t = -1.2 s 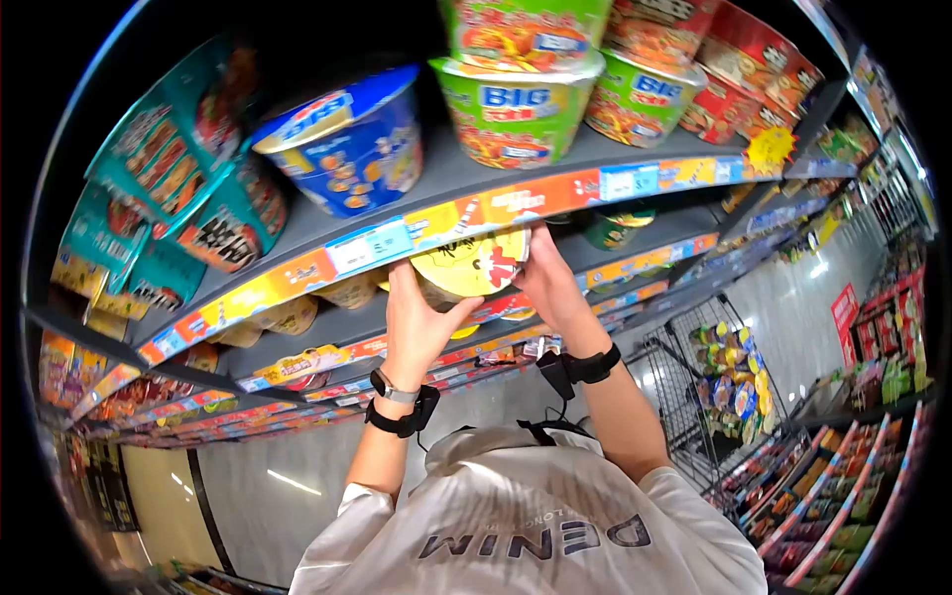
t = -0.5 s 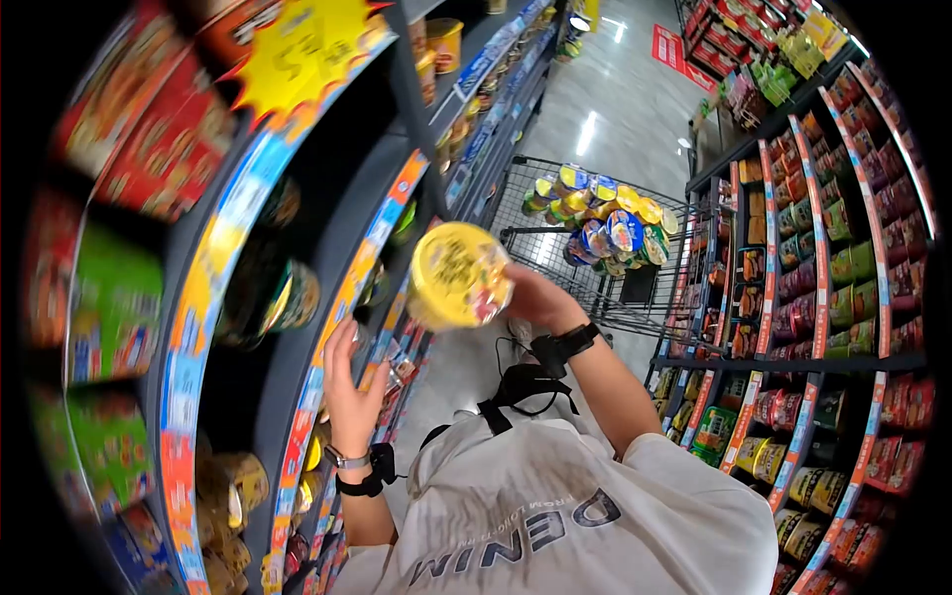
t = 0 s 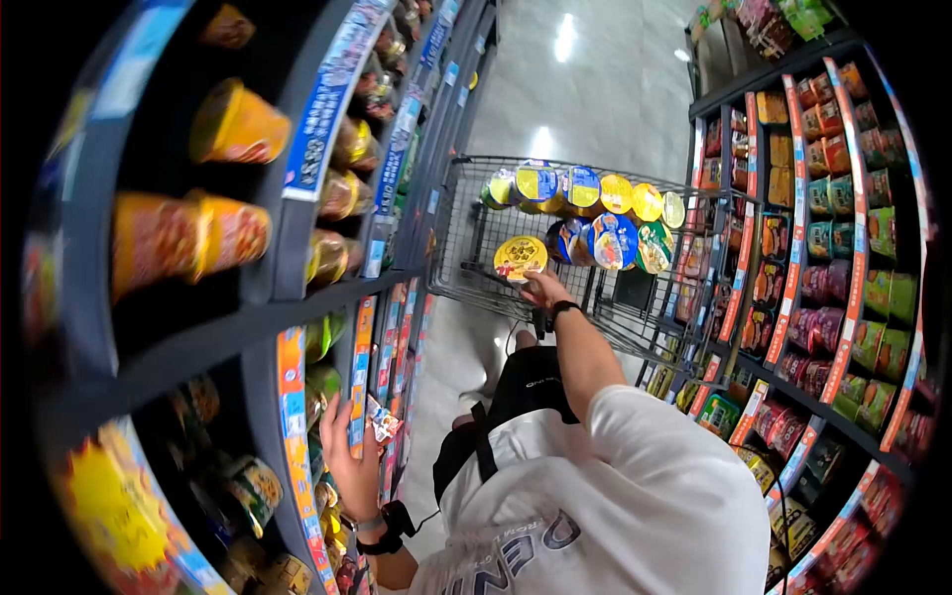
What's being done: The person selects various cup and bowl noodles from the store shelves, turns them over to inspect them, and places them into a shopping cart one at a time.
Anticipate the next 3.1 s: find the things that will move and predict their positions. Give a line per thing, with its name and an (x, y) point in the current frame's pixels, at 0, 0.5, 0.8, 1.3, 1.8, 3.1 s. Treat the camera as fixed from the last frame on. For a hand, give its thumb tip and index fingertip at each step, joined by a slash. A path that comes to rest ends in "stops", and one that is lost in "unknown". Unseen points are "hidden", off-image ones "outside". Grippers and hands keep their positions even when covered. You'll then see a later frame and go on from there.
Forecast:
yellow-lidded noodle bowl: (521, 259) (524, 237) (524, 235) (522, 235) (522, 234) (388, 590)
left hand: (362, 426)/(349, 401) (384, 399)/(376, 376) (390, 406)/(379, 384) (385, 460)/(377, 437) (395, 468)/(385, 448) (298, 574)/(284, 579)
right hand: (524, 269)/(532, 264) (527, 252)/(529, 249) (529, 251)/(526, 250) (525, 245)/(525, 247) (522, 250)/(519, 249) (296, 567)/(303, 555)

